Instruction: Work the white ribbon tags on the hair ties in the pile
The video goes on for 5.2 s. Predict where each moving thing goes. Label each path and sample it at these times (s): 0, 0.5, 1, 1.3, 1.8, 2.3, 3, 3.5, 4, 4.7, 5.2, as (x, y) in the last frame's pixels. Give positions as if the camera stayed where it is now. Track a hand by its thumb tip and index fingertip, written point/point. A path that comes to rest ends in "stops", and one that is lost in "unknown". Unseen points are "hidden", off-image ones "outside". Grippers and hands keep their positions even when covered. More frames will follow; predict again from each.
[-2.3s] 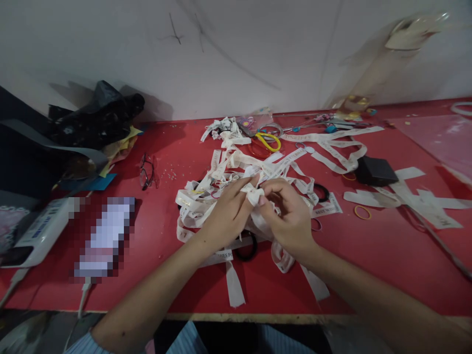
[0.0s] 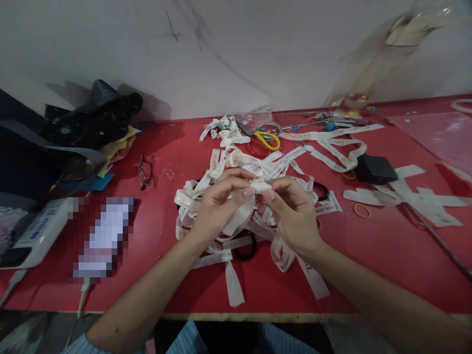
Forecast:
white ribbon bow on a hair tie: (259, 188) (258, 190) (253, 187) (253, 187) (254, 188) (251, 188) (248, 189) (241, 197) (239, 201) (243, 200) (253, 184)
left hand: (253, 191)/(255, 193) (249, 189)/(249, 192) (249, 186)/(250, 188) (249, 187)/(252, 189) (257, 198)/(255, 192) (251, 187)/(252, 191) (245, 182)/(246, 190) (241, 180)/(246, 191) (238, 180)/(248, 189) (245, 183)/(246, 191) (241, 180)/(240, 166)
right hand: (265, 192)/(267, 195) (264, 196)/(263, 198) (253, 198)/(259, 197) (257, 194)/(258, 199) (266, 188)/(265, 197) (253, 199)/(255, 197) (263, 189)/(262, 197) (251, 195)/(247, 196) (248, 201)/(248, 207) (249, 198)/(253, 216) (261, 188)/(263, 197)

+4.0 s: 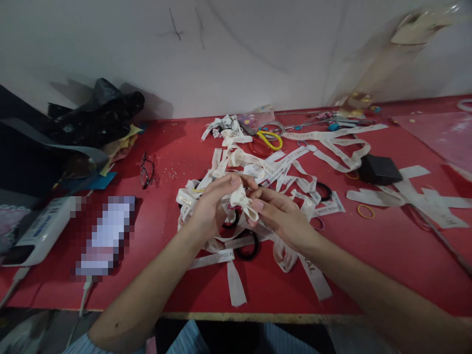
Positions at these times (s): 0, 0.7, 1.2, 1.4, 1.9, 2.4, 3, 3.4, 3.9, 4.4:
white ribbon bow on a hair tie: (242, 201) (246, 200) (256, 183) (260, 180) stops
left hand: (241, 179)/(251, 188) (248, 182)/(249, 191) (244, 179)/(243, 166) (248, 182)/(249, 183) (264, 197)/(259, 190) (262, 194)/(257, 188) stops
right hand: (251, 200)/(251, 207) (252, 197)/(256, 216) (265, 187)/(266, 197) (267, 184)/(267, 193) (266, 185)/(267, 194) (265, 187)/(264, 193) (264, 188)/(264, 194) stops

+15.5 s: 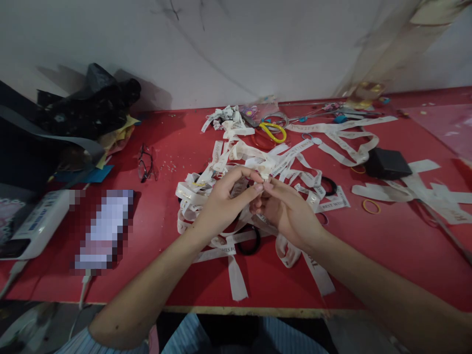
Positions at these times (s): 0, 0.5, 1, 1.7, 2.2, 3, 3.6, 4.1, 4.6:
left hand: (266, 185)/(262, 183) (265, 185)/(262, 184) (265, 185)/(262, 184) (256, 177)/(254, 177) (252, 173)/(251, 176) (246, 166)/(249, 176) (249, 168)/(248, 176) (245, 169)/(246, 177) (245, 168)/(246, 176)
right hand: (262, 182)/(261, 192) (262, 182)/(261, 191) (262, 183)/(261, 190) (267, 179)/(255, 189) (273, 174)/(253, 189) (273, 174)/(257, 192) (268, 179)/(259, 196) (262, 184)/(259, 196) (258, 188)/(258, 197)

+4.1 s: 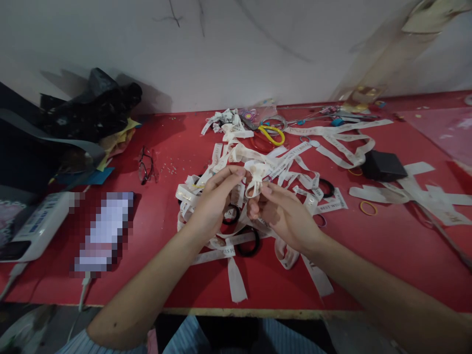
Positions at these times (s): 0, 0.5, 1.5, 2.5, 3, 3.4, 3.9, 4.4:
white ribbon bow on a hair tie: (256, 178) (256, 179) (260, 180) (270, 177) (264, 176) (265, 177) (268, 179) (271, 177)
left hand: (244, 171)/(245, 179) (244, 170)/(245, 179) (250, 175)/(248, 179) (261, 195)/(266, 192) (262, 198)/(265, 193) (262, 195)/(264, 191) (262, 198)/(263, 196) (264, 202)/(268, 189)
right hand: (261, 187)/(257, 198) (256, 190)/(256, 199) (250, 197)/(261, 205) (274, 182)/(276, 201) (270, 180)/(274, 201) (268, 185)/(272, 201) (269, 192)/(272, 208) (271, 184)/(269, 202)

